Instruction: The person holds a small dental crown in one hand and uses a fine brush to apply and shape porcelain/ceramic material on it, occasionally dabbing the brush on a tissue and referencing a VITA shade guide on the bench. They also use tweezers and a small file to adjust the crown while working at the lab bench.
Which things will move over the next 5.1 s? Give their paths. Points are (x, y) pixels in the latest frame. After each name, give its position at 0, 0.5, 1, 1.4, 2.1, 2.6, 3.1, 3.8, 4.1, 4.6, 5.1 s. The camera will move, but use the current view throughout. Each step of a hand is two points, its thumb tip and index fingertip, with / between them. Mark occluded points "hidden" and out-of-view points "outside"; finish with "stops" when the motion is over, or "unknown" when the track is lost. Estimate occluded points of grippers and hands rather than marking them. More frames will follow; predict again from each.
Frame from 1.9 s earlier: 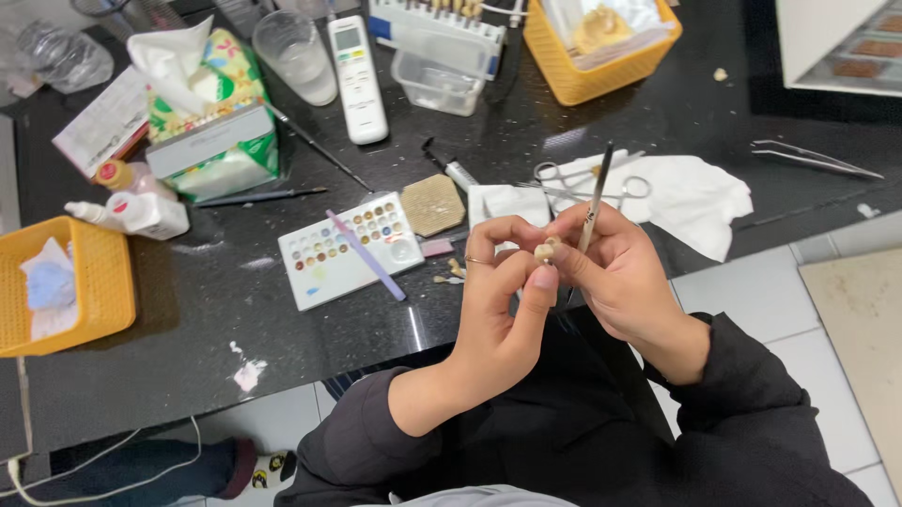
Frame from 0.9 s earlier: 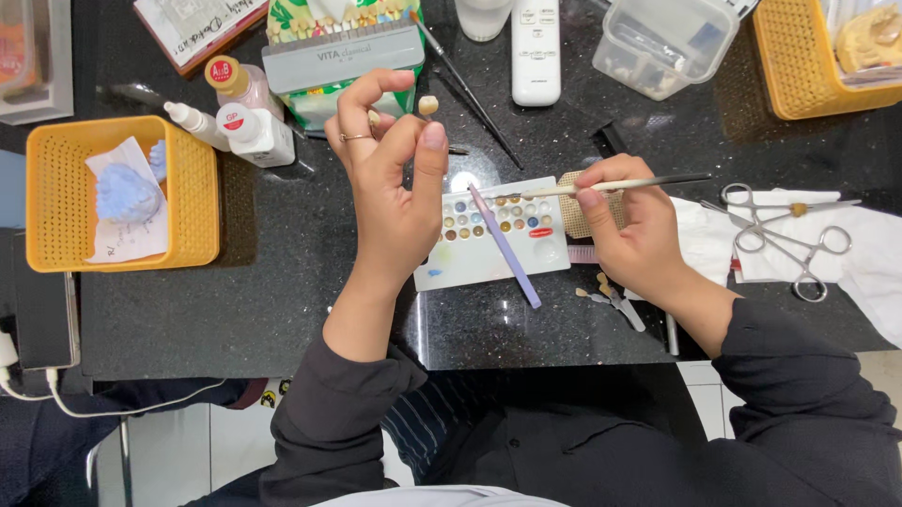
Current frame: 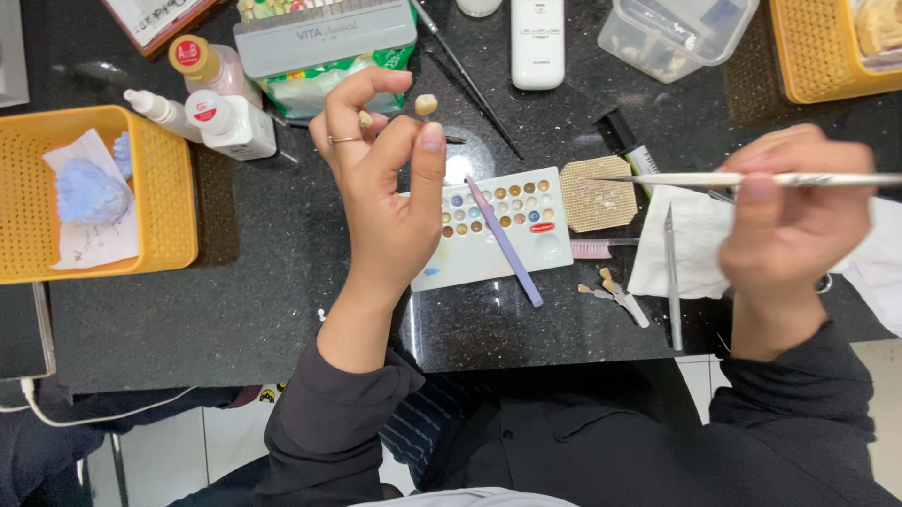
small ivory dental crown: (426, 104) (427, 113) (425, 116) (426, 117) (404, 81) (322, 66) (332, 62) (325, 60) (326, 61) (331, 63) (358, 60)
white-handled fine brush: (747, 179) (816, 138) (796, 137) (796, 139) (552, 268) (549, 240) (574, 226) (596, 215) (656, 153) (665, 154) (564, 229)
purple-pink flat file: (505, 242) (505, 242) (505, 242) (505, 242) (505, 242) (497, 233) (494, 223) (494, 245) (544, 186) (558, 154) (558, 154)
left hand: (440, 135)/(437, 148) (442, 138)/(431, 163) (443, 140)/(431, 179) (443, 142)/(434, 184) (417, 112)/(417, 132) (353, 98)/(375, 133) (362, 95)/(382, 126) (358, 92)/(379, 128) (361, 93)/(381, 142) (364, 94)/(383, 140) (383, 94)/(389, 115)
right hand: (744, 167)/(758, 164) (811, 133)/(802, 139) (778, 136)/(775, 144) (779, 135)/(787, 137) (554, 286)/(547, 277) (529, 312)/(543, 289) (543, 282)/(550, 265) (575, 276)/(577, 263) (596, 222)/(614, 219) (600, 219)/(614, 202) (547, 243)/(530, 214)

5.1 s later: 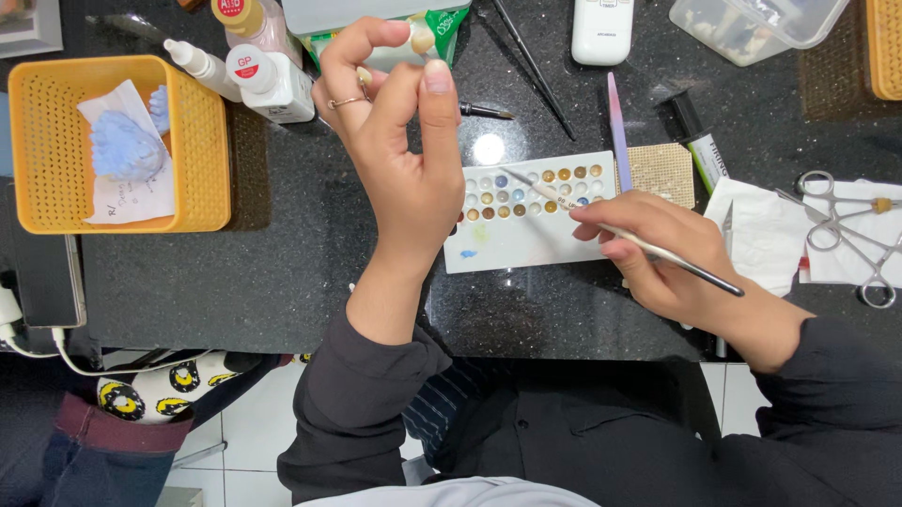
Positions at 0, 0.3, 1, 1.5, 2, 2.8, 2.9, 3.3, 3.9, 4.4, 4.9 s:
small ivory dental crown: (421, 39) (438, 40) (450, 40) (451, 41) (461, 56) (482, 56) (482, 57) (504, 84) (610, 208) (627, 229) (632, 237)
white-handled fine brush: (620, 232) (619, 234) (592, 173) (585, 163) (751, 161) (631, 205) (631, 205) (755, 164) (864, 205) (846, 249) (790, 328)
left hand: (445, 78)/(448, 100) (458, 77)/(452, 107) (463, 73)/(465, 81) (467, 76)/(465, 84) (474, 88)/(471, 105) (493, 88)/(483, 102) (492, 89)/(482, 104) (513, 114)/(505, 130) (603, 226)/(599, 226) (613, 240)/(600, 235) (607, 240)/(598, 236)
right hand: (600, 247)/(583, 212) (589, 242)/(576, 215) (539, 194)/(549, 176) (539, 173)/(542, 168) (825, 148)/(731, 160) (606, 202)/(596, 197) (608, 203)/(598, 198) (769, 178)/(744, 159) (901, 209)/(839, 217) (846, 263)/(835, 241) (758, 317)/(813, 302)

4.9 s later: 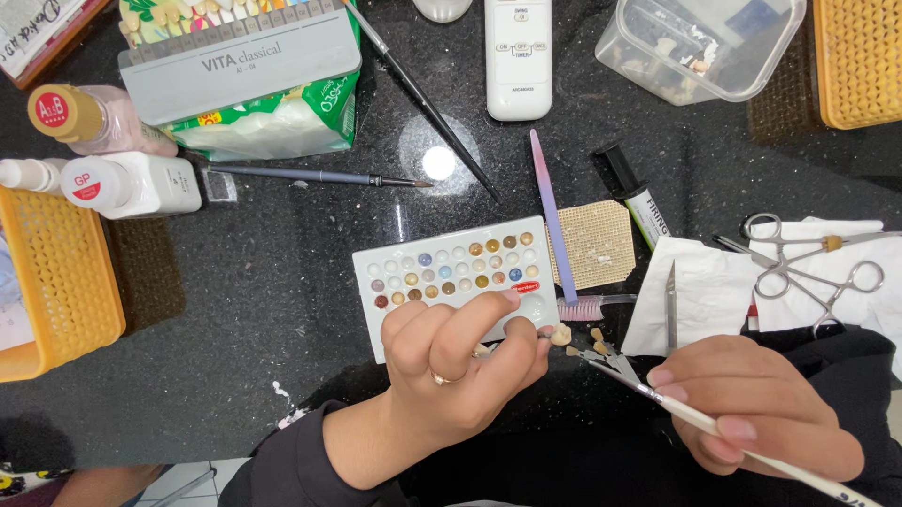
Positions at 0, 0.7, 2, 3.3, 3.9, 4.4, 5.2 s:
white-handled fine brush: (726, 432) (712, 424) (711, 421) (708, 428) (707, 432) (706, 445) (697, 441)
left hand: (535, 333)/(521, 339) (519, 324)/(514, 343) (518, 324)/(511, 342) (516, 324)/(516, 338) (519, 326)/(519, 338) (552, 358)/(530, 367) (552, 360)/(527, 369)
right hand: (695, 413)/(749, 405) (661, 398)/(706, 393) (661, 386)/(699, 383) (660, 401)/(709, 397) (661, 407)/(708, 396) (683, 454)/(721, 421) (667, 444)/(706, 415)

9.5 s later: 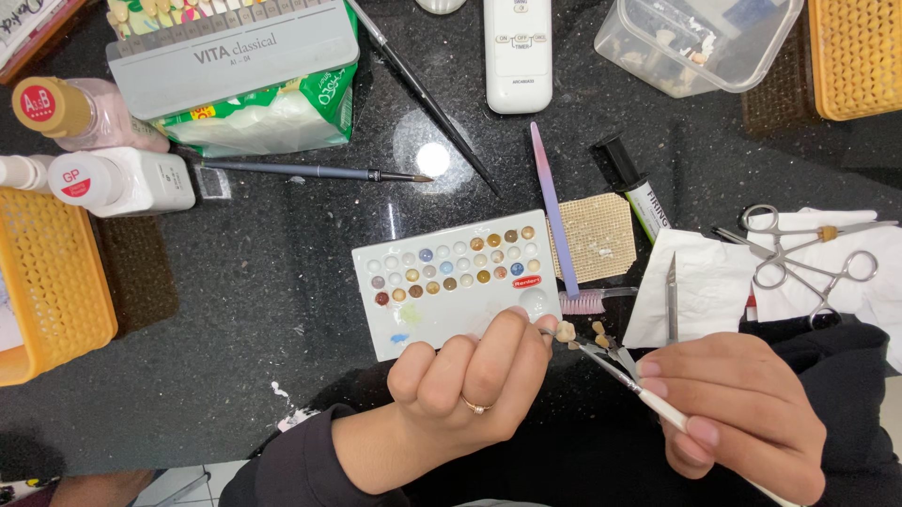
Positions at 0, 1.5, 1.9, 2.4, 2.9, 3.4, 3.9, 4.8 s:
small ivory dental crown: (565, 332) (570, 342) (571, 347) (575, 405) (577, 407) (556, 348) (571, 357) (570, 356)
white-handled fine brush: (698, 431) (709, 438) (717, 442) (762, 478) (744, 488) (742, 455) (719, 454) (710, 451)
flat metal tweezers: hidden hidden hidden (504, 349) (504, 355) (505, 462) (497, 470) (496, 469)
left hand: (536, 323)/(528, 329) (543, 334)/(536, 328) (544, 334)/(535, 333) (562, 378)/(539, 368) (562, 383)/(540, 374) (559, 386)/(542, 388) (572, 397)/(545, 406) (571, 394)/(546, 402)
right hand: (674, 438)/(709, 407) (688, 446)/(730, 421) (709, 452)/(743, 425) (751, 497)/(791, 460) (731, 499)/(773, 472) (734, 459)/(768, 433) (705, 459)/(740, 432) (692, 454)/(729, 428)

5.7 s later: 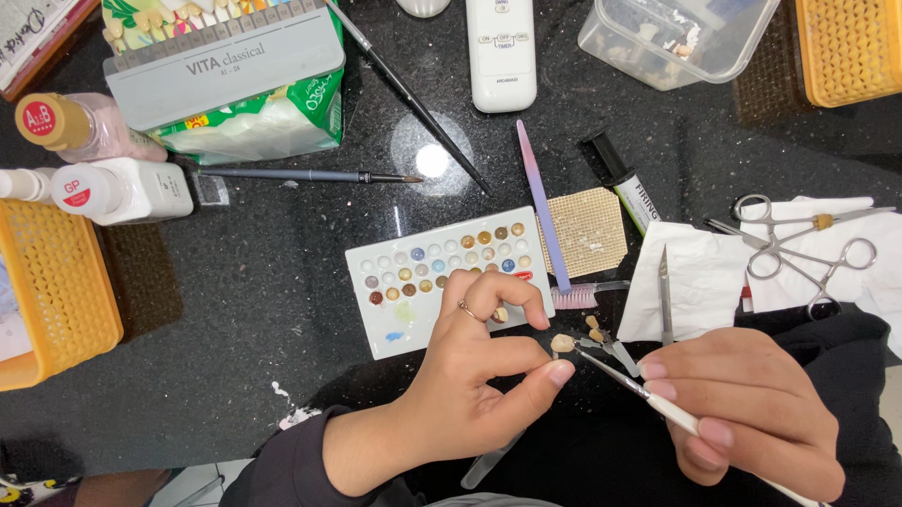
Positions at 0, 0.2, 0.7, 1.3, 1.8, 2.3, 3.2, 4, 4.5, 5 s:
small ivory dental crown: (562, 342) (562, 344) (561, 343) (564, 342) (555, 334) (383, 225) (383, 192) (358, 180) (368, 186) (500, 259)
white-handled fine brush: (702, 430) (702, 428) (701, 427) (697, 432) (721, 417) (586, 321) (558, 293) (492, 311) (699, 304) (776, 289)
flat metal tweezers: (492, 455) (492, 455) (491, 454) (492, 455) (492, 448) (399, 348) (400, 340) (390, 329) (396, 322) (476, 366)
left hand: (561, 379)/(540, 390) (563, 381)/(541, 391) (562, 379)/(539, 388) (565, 379)/(540, 390) (553, 366)/(532, 376) (410, 269)/(417, 321) (412, 243)/(421, 294) (387, 235)/(407, 284) (397, 233)/(412, 281) (509, 298)/(494, 327)
right hand: (684, 439)/(724, 410) (685, 438)/(721, 409) (682, 443)/(721, 411) (681, 440)/(715, 410) (705, 419)/(744, 392) (540, 306)/(529, 289) (470, 278)/(472, 260) (442, 283)/(435, 273) (698, 319)/(691, 279) (752, 303)/(752, 286)

